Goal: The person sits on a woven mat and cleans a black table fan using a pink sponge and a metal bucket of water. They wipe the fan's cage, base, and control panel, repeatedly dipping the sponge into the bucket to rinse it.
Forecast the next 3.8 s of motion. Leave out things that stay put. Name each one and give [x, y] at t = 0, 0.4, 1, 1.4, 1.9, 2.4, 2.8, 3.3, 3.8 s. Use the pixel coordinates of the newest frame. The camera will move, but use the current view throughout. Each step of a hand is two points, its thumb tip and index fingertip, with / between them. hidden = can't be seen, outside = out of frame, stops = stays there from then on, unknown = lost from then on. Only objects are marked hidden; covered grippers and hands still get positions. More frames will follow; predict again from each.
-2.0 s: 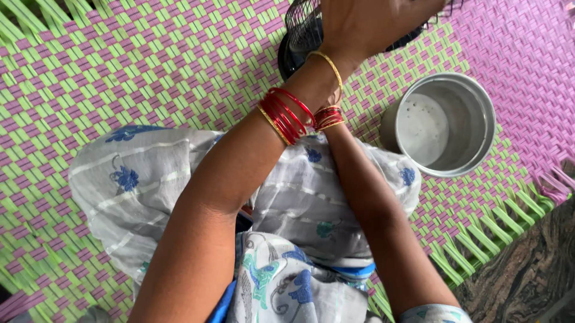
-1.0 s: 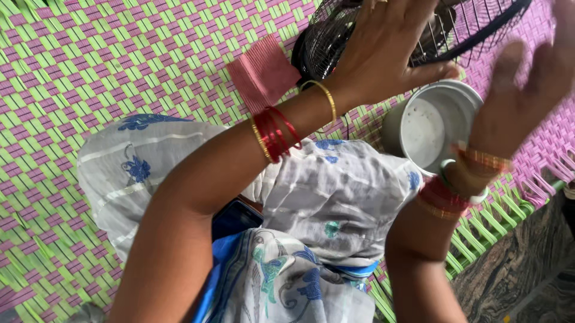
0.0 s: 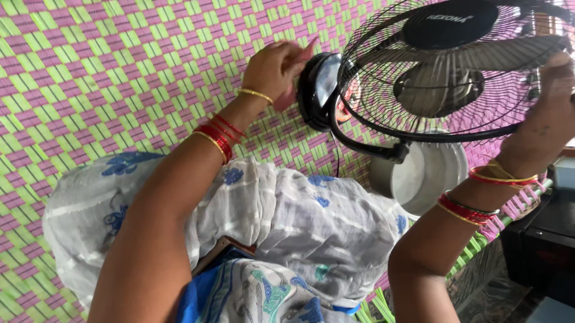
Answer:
black table fan: [431, 81] [436, 79] [436, 85] [431, 89] [435, 88] [427, 89] [421, 92] [425, 99] [421, 92]
pink sponge cloth: [295, 74] [320, 65] [302, 75] [295, 97] [309, 98] [324, 100] [336, 102] [331, 96] [358, 71]
left hand: [304, 68]/[295, 62] [323, 96]/[319, 95] [320, 106]/[313, 92] [315, 117]/[323, 96] [342, 61]/[346, 51] [340, 74]/[347, 52] [334, 123]/[327, 89] [329, 108]/[325, 81] [343, 72]/[348, 53]
right hand: [547, 63]/[545, 44] [551, 68]/[550, 53] [531, 78]/[553, 65] [515, 86]/[541, 67] [540, 96]/[559, 78] [544, 133]/[547, 116] [537, 138]/[545, 126] [555, 150]/[544, 122] [522, 165]/[539, 139]

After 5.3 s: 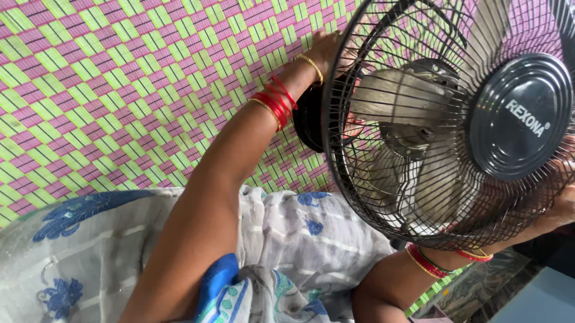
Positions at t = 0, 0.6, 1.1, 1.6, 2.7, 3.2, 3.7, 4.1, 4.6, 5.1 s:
black table fan: [427, 108] [419, 114] [411, 80] [263, 32] [191, 34] [234, 4] [237, 1] [228, 12] [223, 20] [206, 17]
pink sponge cloth: hidden [280, 80] [242, 13] [188, 79] [335, 109] [399, 26] [365, 12] [363, 40] [362, 16] [354, 52]
left hand: [348, 61]/[362, 21] [336, 94]/[337, 84] [234, 24]/[244, 31] [147, 77]/[176, 35] [326, 134]/[345, 95] [313, 116]/[372, 24] [305, 113]/[363, 34] [301, 121]/[351, 55] [301, 125]/[344, 59] [289, 122]/[334, 59]
right hand: [565, 209]/[552, 162] outside/[567, 150] outside outside [310, 162]/[335, 96] [392, 43]/[441, 15] [359, 40]/outside [349, 75]/[372, 30] [346, 55]/[370, 7] [339, 88]/[358, 46]

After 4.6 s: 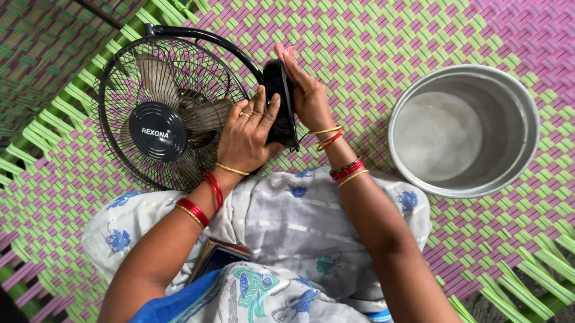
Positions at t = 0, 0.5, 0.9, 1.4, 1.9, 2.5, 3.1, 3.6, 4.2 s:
black table fan: [193, 112] [188, 115] [178, 112] [182, 115] [187, 108] [189, 104] [186, 122] [181, 141] [191, 118]
pink sponge cloth: [286, 59] [286, 84] [289, 109] [283, 95] [382, 82] [437, 101] [448, 99] [443, 99] [443, 96]
left hand: [282, 148]/[274, 94] [275, 149]/[268, 97] [277, 147]/[269, 97] [277, 145]/[269, 97] [277, 142]/[271, 94] [281, 137]/[271, 81] [278, 138]/[266, 88] [275, 138]/[261, 90] [282, 134]/[272, 84]
right hand: [295, 86]/[283, 52] [294, 110]/[283, 80] [297, 130]/[284, 98] [293, 118]/[280, 87] [409, 86]/[405, 56] [421, 123]/[428, 99] [435, 96]/[441, 91] [443, 78]/[439, 86] [444, 81]/[434, 85]

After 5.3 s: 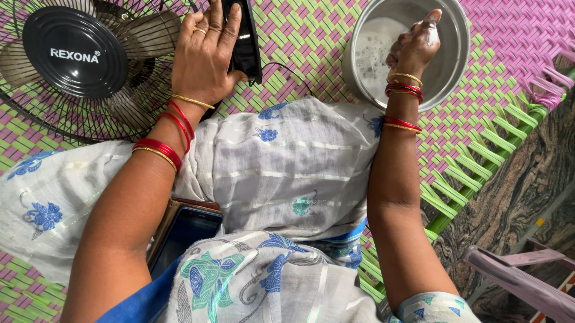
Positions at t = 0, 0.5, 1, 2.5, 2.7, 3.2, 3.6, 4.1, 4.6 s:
black table fan: [121, 49] [117, 42] [120, 30] [122, 56] [119, 55] [119, 59] [126, 61] [113, 85] [112, 67]
pink sponge cloth: [415, 38] [423, 26] outside [239, 70] [235, 24] [239, 64] [296, 49] [297, 32] [295, 38]
left hand: [245, 75]/[232, 7] [244, 75]/[233, 2] [245, 77]/[234, 3] [211, 35]/outside [217, 36]/outside [205, 31]/outside [213, 46]/[223, 6] [248, 93]/[213, 40] [250, 42]/outside
right hand: [440, 12]/[416, 35] [452, 10]/[438, 9] outside [252, 70]/[243, 63] [242, 27]/[233, 13] [247, 73]/[239, 65] [308, 49]/[309, 47] [313, 26]/[315, 26] [293, 34]/[303, 21]

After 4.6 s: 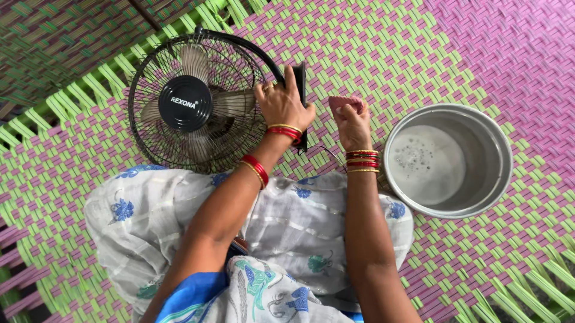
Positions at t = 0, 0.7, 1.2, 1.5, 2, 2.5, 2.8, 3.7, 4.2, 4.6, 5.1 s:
black table fan: [218, 101] [142, 129] [85, 137] [76, 138] [92, 134] [101, 131] [104, 130] [83, 128] [103, 125] [122, 130] [114, 125]
pink sponge cloth: [345, 107] [336, 113] [108, 135] [117, 117] [159, 108] [120, 131] [133, 121] [147, 136] [154, 193] [156, 182] [154, 198]
left hand: [311, 102]/[285, 60] [164, 139]/[130, 85] [136, 180]/[101, 122] [131, 183]/[100, 124] [131, 182]/[105, 123] [144, 181]/[114, 124] [146, 180]/[117, 124] [101, 192]/[108, 118] [102, 159]/[145, 131] [136, 161]/[158, 163] [123, 149]/[139, 166]
right hand: [344, 104]/[353, 97] [348, 103]/[347, 97] [125, 147]/[100, 123] [133, 135]/[106, 112] [178, 128]/[145, 98] [123, 143]/[106, 122] [144, 128]/[123, 108] [145, 157]/[122, 123] [157, 214]/[136, 196] [147, 209]/[136, 179] [153, 220]/[136, 203]

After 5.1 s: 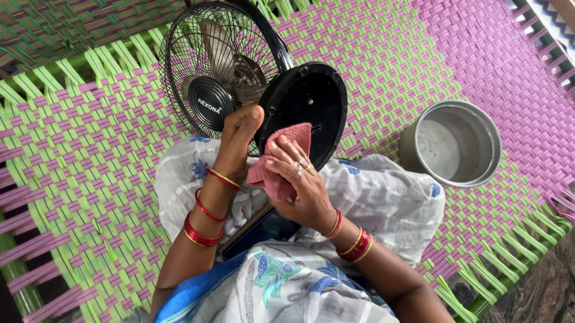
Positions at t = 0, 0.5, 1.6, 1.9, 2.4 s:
black table fan: [248, 83] [241, 84] [238, 90] stops
pink sponge cloth: [281, 160] [275, 135] [267, 111] [289, 98] [311, 101]
left hand: [255, 108]/[255, 130] [227, 105]/[262, 115] [238, 118]/[255, 124] [275, 132]/[271, 124] [275, 135]/[272, 121]
right hand: [269, 184]/[271, 161] [255, 162]/[247, 142] [273, 123]/[268, 103] [294, 110]/[288, 87] [316, 91]/[319, 72]

